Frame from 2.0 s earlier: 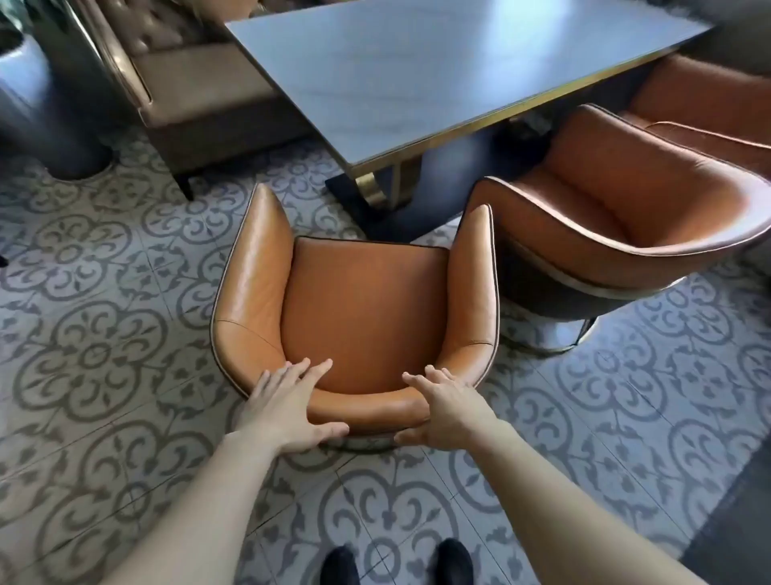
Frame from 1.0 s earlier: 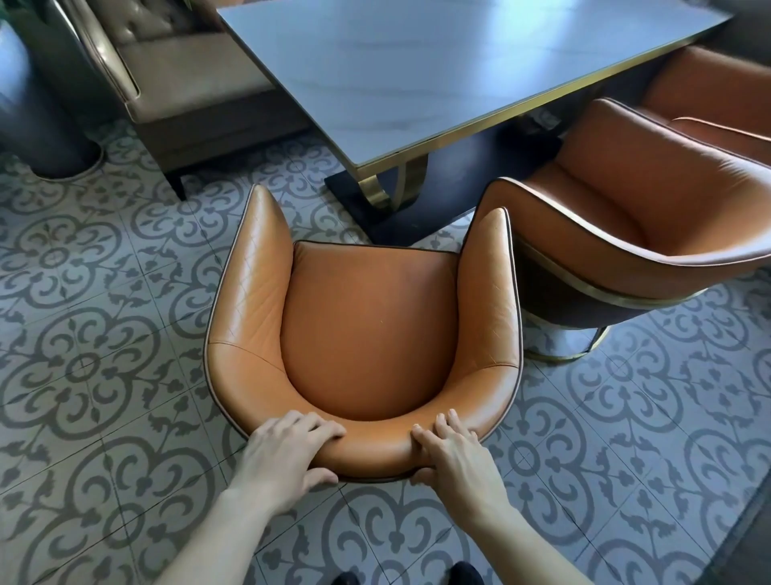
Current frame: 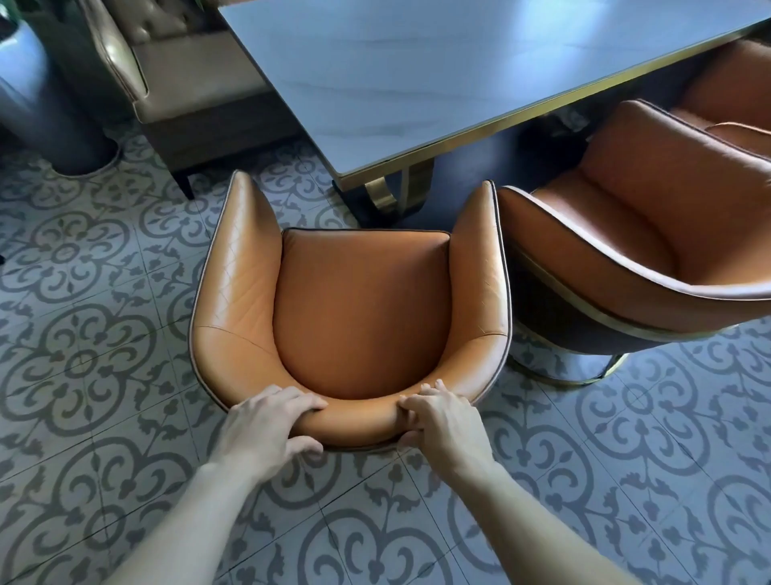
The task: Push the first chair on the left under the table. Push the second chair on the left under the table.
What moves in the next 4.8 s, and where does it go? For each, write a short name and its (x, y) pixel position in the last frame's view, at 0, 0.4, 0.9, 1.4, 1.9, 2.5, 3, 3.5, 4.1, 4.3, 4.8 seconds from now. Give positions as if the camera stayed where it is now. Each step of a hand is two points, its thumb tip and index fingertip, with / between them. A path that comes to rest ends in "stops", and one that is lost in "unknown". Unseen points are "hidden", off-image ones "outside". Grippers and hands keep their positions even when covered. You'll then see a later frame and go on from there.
orange leather armchair: (358, 320) (354, 300) (356, 293) (353, 288) (359, 264) (370, 269) stops
left hand: (328, 443)/(327, 397) (324, 411)/(320, 370) (321, 387)/(320, 346) (329, 392)/(334, 348) (350, 339)/(352, 301) (351, 365)/(339, 308) (372, 389)/(341, 310) (751, 415)/(659, 284) outside outside outside
right hand: (396, 436)/(400, 411) (391, 409)/(393, 380) (389, 394)/(394, 352) (383, 391)/(379, 350) (390, 338)/(390, 302) (392, 377)/(408, 323) (474, 414)/(507, 328) outside outside outside outside

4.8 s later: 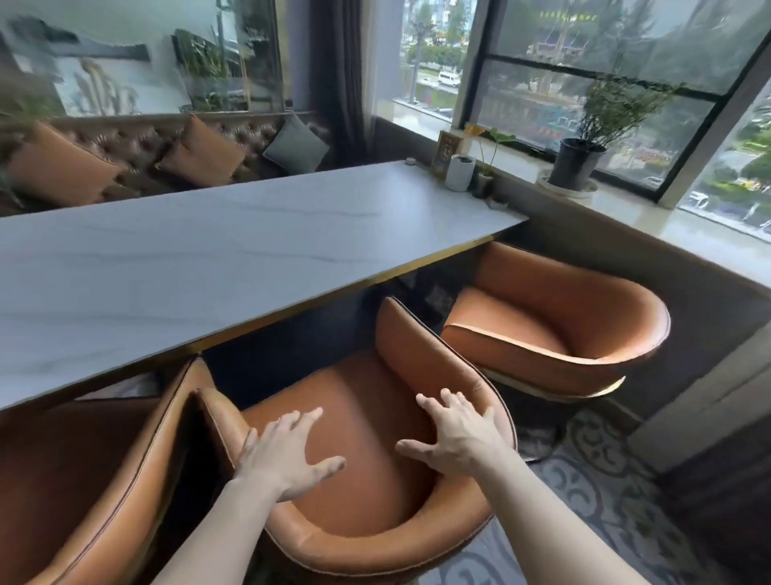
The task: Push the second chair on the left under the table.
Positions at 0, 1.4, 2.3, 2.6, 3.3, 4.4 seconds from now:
orange leather armchair: (355, 446) (378, 456) (387, 450) (379, 443) (352, 401) (346, 404)
left hand: (345, 454)/(319, 403) (466, 557)/(428, 518) (471, 563)/(428, 525) (467, 539)/(425, 508) (424, 451)/(390, 433) (424, 455)/(393, 436)
right hand: (399, 440)/(420, 391) (514, 507)/(477, 464) (519, 528)/(484, 477) (513, 510)/(476, 458) (463, 435)/(435, 396) (475, 423)/(459, 401)

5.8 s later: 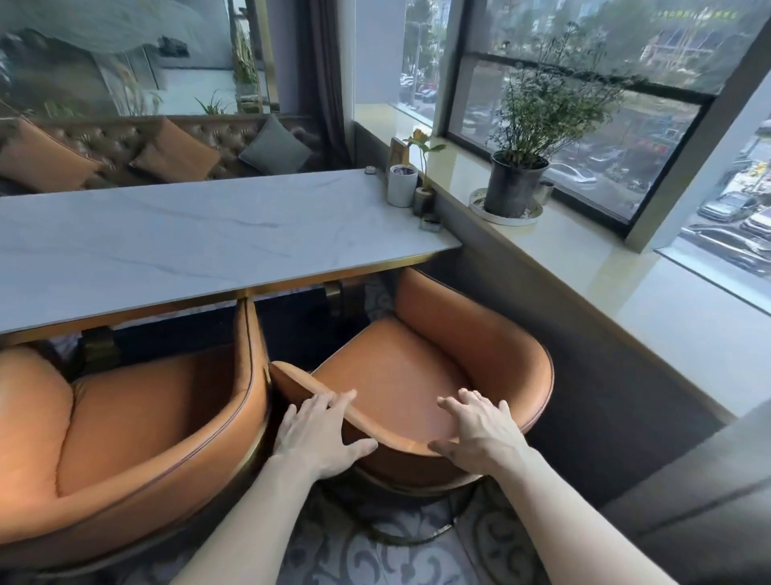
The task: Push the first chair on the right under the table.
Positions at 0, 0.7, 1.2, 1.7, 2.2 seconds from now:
left hand: (376, 436)/(352, 385) (463, 420)/(437, 380) (506, 449)/(478, 409) (499, 441)/(485, 412) (489, 429)/(475, 401)
right hand: (427, 439)/(438, 392) (499, 419)/(494, 376) (538, 432)/(513, 387) (552, 446)/(525, 412) (528, 416)/(516, 395)

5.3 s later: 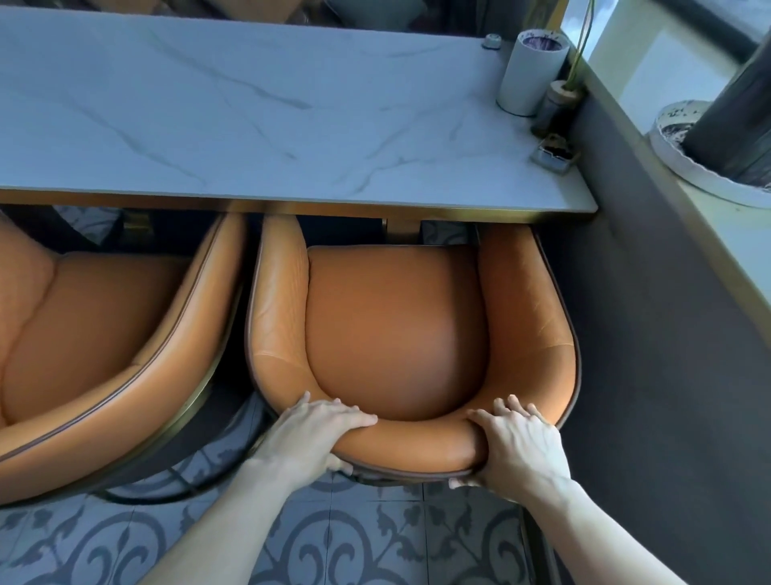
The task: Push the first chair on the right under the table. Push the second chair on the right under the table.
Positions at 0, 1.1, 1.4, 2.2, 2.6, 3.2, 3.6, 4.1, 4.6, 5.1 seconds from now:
orange leather armchair: (108, 350) (108, 350) (108, 350) (108, 350) (108, 350) (108, 350) (96, 353) (88, 354) (81, 350) (68, 347)
left hand: (442, 400)/(473, 348) (387, 452)/(376, 391) (400, 468)/(383, 406) outside/(13, 473) outside outside outside outside outside outside
right hand: (442, 492)/(464, 411) (450, 469)/(471, 399) (476, 467)/(481, 396) (239, 560)/(266, 501) outside outside outside outside outside outside

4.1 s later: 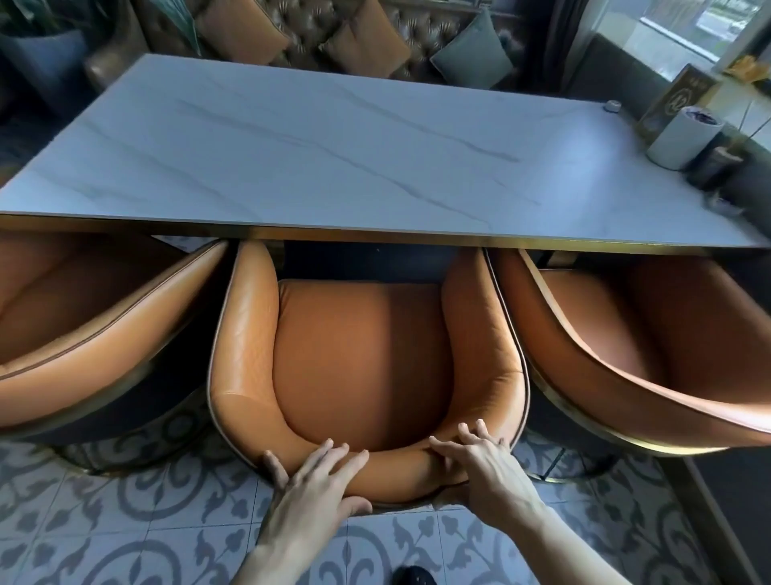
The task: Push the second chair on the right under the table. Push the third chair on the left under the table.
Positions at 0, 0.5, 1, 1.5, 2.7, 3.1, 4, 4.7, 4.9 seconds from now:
orange leather armchair: (365, 374) (369, 370) (366, 367) (359, 345) (365, 345) (368, 346) (367, 347) (374, 345) (374, 345)
left hand: (375, 497)/(369, 439) (377, 494)/(360, 433) (357, 494)/(333, 433) (330, 439)/(315, 391) (359, 428)/(336, 391) (364, 438)/(344, 396) (373, 437)/(370, 399) (311, 468)/(304, 402) (197, 489)/(208, 411)
right hand: (433, 501)/(428, 430) (430, 497)/(428, 430) (430, 499)/(429, 433) (399, 447)/(402, 395) (420, 433)/(418, 387) (429, 441)/(428, 390) (420, 434)/(423, 389) (372, 464)/(399, 409) (307, 486)/(336, 415)

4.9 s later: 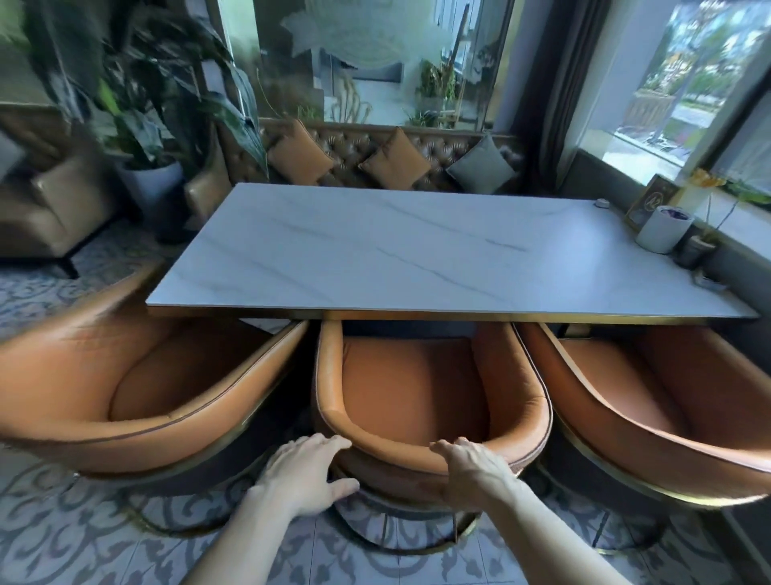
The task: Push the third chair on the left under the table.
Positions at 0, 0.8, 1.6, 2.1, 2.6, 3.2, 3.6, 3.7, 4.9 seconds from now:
orange leather armchair: (157, 392) (157, 392) (157, 392) (171, 381) (172, 387) (173, 410) (181, 415) stops
left hand: (361, 478)/(353, 434) (63, 439)/(63, 391) outside outside/(14, 383) outside/(18, 399) (3, 476)/(29, 445) (39, 490)/(60, 462) (46, 485)/(64, 453) (37, 497)/(59, 460)
right hand: (420, 486)/(428, 442) (151, 438)/(185, 396) (4, 417)/(60, 381) (7, 440)/(46, 402) (30, 447)/(51, 420) (63, 488)/(76, 452) (109, 491)/(111, 455) (110, 492)/(113, 454) (105, 498)/(124, 458)

